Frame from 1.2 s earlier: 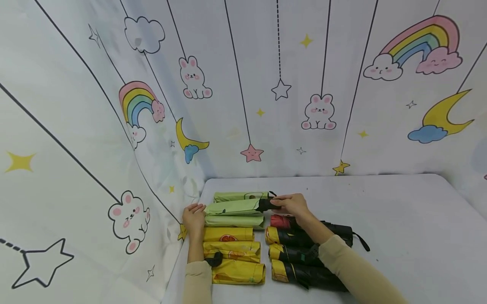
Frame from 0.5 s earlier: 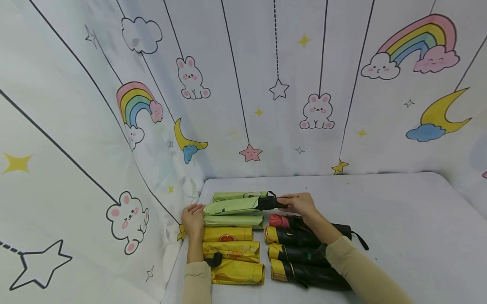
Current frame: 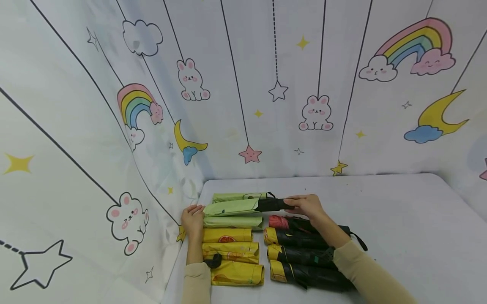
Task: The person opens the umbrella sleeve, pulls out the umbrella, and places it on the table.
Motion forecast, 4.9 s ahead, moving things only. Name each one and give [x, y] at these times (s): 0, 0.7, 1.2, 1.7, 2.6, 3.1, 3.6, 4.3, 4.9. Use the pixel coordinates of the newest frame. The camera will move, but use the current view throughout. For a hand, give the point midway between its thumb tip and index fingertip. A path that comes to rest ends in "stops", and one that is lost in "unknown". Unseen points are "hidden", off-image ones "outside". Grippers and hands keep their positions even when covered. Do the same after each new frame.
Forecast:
black folded umbrella with yellow tip: [271, 204] [273, 205] [275, 205] [276, 206] [282, 205] [287, 204] [294, 205] [300, 207] [304, 210]
right hand: [287, 200] [291, 201] [295, 200] [301, 201] [312, 201] [319, 201] [325, 202] [333, 204] [337, 208]

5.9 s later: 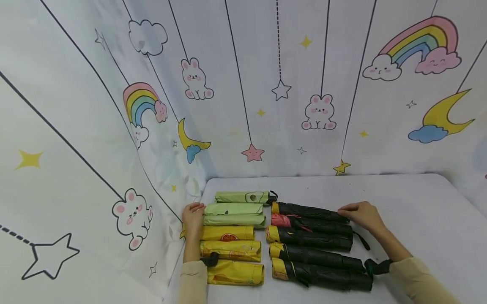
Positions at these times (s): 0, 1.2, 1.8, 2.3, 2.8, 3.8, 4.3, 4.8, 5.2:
left hand: [202, 206] [213, 199] [217, 198] [216, 196] [216, 196] [215, 198] [214, 198] stops
right hand: [343, 212] [314, 197] [296, 194] [285, 197] [279, 199] [274, 200] [274, 197] [270, 190] [269, 189]

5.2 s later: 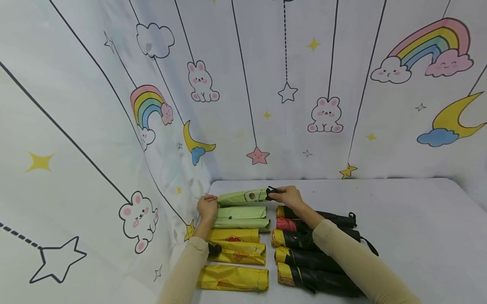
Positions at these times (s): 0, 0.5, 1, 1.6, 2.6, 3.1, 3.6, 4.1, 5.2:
black folded umbrella with yellow tip: [272, 193] [274, 195] [276, 194] [279, 194] [282, 193] [285, 193] [287, 194] [292, 194] [298, 194]
right hand: [274, 192] [280, 190] [286, 189] [290, 189] [299, 189] [303, 191] [307, 191] [315, 192] [329, 192]

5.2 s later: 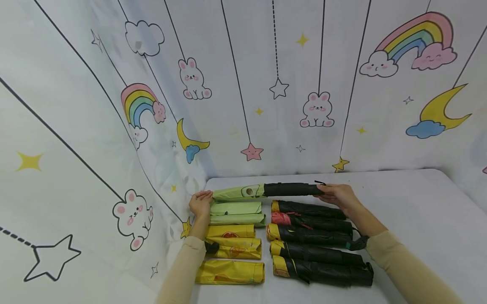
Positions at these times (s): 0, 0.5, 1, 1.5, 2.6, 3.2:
black folded umbrella with yellow tip: [291, 189] [295, 189] [300, 190] [304, 192] [306, 197] [306, 198]
right hand: [322, 186] [324, 187] [331, 188] [339, 190] [341, 196] [336, 199]

